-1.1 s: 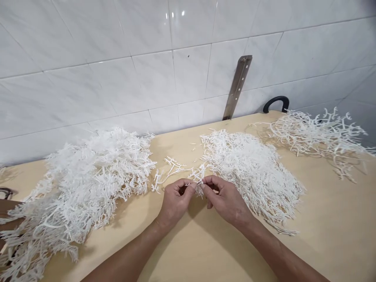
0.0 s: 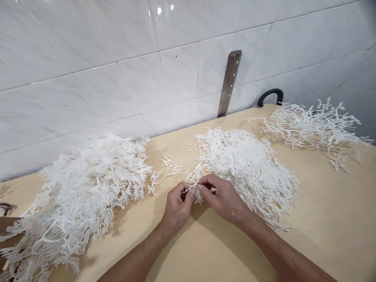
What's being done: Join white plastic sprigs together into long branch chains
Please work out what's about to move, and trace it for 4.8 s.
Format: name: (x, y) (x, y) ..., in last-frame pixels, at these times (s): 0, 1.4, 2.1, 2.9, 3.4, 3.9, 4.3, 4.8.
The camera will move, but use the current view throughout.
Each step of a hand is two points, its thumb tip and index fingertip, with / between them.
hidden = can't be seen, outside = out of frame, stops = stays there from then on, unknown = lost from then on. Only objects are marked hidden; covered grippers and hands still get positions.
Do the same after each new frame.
white plastic branch with few sprigs: (181, 175) (178, 169) (176, 166) (178, 167) stops
left hand: (196, 188)/(194, 194) (193, 180)/(192, 190) (187, 176)/(185, 186) (190, 180)/(191, 186) (189, 181)/(190, 190) (194, 184)/(192, 195) (188, 178)/(186, 186) (190, 181)/(190, 186)
right hand: (200, 186)/(198, 189) (199, 181)/(197, 184) (227, 155)/(228, 153) (193, 180)/(192, 185) (194, 184)/(193, 188) (209, 169)/(209, 172) (244, 150)/(243, 150) (193, 180)/(193, 179)

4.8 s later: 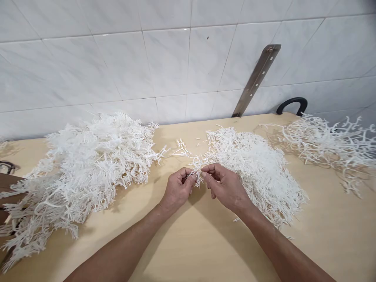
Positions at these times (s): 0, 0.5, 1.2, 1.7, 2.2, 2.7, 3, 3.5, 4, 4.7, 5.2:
right hand: (202, 173)/(200, 173) (201, 179)/(201, 182) (201, 179)/(200, 183) (196, 176)/(198, 182) (242, 159)/(243, 155) (197, 179)/(196, 186) (198, 179)/(199, 187) (198, 179)/(198, 185) (199, 177)/(199, 185) (200, 182)/(197, 187) (204, 176)/(204, 180)

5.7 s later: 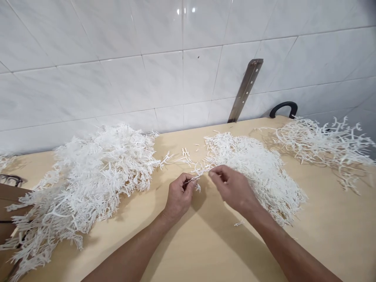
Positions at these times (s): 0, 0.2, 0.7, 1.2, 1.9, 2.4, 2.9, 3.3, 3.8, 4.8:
white plastic branch with few sprigs: (191, 165) (191, 164) (191, 164) (192, 169) (192, 168) (193, 168) (193, 166) (191, 165) (193, 144) (293, 122)
left hand: (196, 180)/(196, 184) (197, 181)/(196, 185) (195, 182)/(197, 186) (196, 180)/(194, 184) (196, 181)/(196, 183) (199, 182)/(197, 186) (192, 175)/(189, 179) (191, 176)/(190, 179) (191, 179)/(189, 174) (194, 181)/(194, 180)
right hand: (213, 173)/(211, 175) (199, 185)/(197, 190) (200, 188)/(200, 194) (199, 184)/(200, 186) (198, 185)/(200, 186) (199, 187)/(202, 185) (225, 171)/(223, 169) (206, 174)/(201, 165) (210, 151)/(209, 153) unknown

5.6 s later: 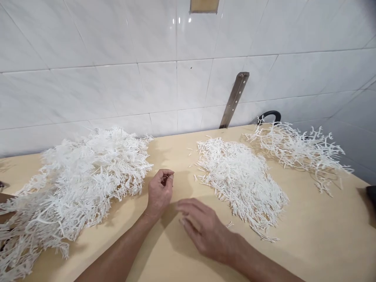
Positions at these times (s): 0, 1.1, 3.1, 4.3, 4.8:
white plastic branch with dense sprigs: hidden hidden (147, 135) (209, 133) (209, 133)
white plastic branch with dense sprigs: hidden hidden hidden (129, 162) (75, 140)
left hand: (172, 176)/(172, 174) (147, 175)/(150, 172) unknown
right hand: (186, 219)/(174, 209) (195, 194)/(187, 194) (174, 106)/(170, 113) (220, 100)/(229, 99) (228, 95)/(227, 95)

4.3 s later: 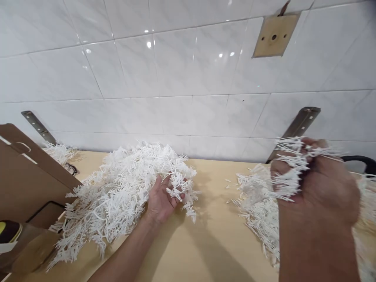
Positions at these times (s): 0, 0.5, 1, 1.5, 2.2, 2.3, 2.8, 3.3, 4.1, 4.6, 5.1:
white plastic branch with dense sprigs: (279, 179) (279, 178) (278, 178) (233, 215) (210, 241) (205, 238) (209, 242) (203, 247) (222, 269) (224, 266) (208, 259)
white plastic branch with dense sprigs: (181, 185) (146, 156) (135, 144) (108, 188) hidden hidden hidden hidden hidden hidden hidden
left hand: (163, 173)/(174, 173) (135, 156)/(141, 156) (160, 161)/(150, 149) (236, 227)/(236, 207) (224, 220)/(211, 223) (220, 219)/(208, 219) (221, 221)/(219, 217) (216, 216)/(215, 208) (233, 250)/(226, 253) (236, 249)/(238, 248) (231, 236)/(228, 225)
right hand: (302, 145)/(320, 147) (315, 142)/(317, 143) (301, 137)/(290, 141) (239, 166)/(237, 173) (231, 204)/(230, 209) (237, 204)/(228, 210) (227, 222)/(230, 230) (222, 251)/(223, 257) (235, 219)/(228, 229) (230, 222)/(223, 220) (238, 221)/(238, 214)

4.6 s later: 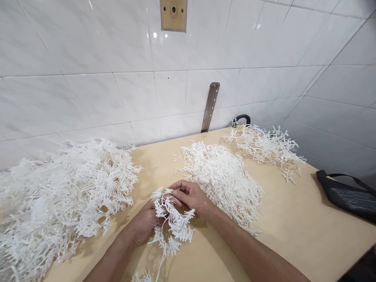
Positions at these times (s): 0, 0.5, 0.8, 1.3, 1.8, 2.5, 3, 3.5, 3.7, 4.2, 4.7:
white plastic branch with dense sprigs: (170, 227) (159, 230) (162, 227) (160, 229) (162, 229) (158, 233) stops
left hand: (176, 208)/(179, 207) (171, 200)/(172, 193) (163, 190)/(169, 191) (166, 195)/(166, 196) (169, 194)/(168, 196) (168, 193)/(163, 209) (172, 199)/(172, 202) unknown
right hand: (172, 190)/(170, 191) (178, 186)/(180, 181) (173, 194)/(174, 187) (168, 203)/(170, 201) (175, 191)/(174, 191) (174, 191)/(176, 197) (175, 190)/(174, 197) (172, 194)/(173, 194) (173, 193)/(173, 194) (176, 192)/(174, 196) (179, 188)/(181, 191)

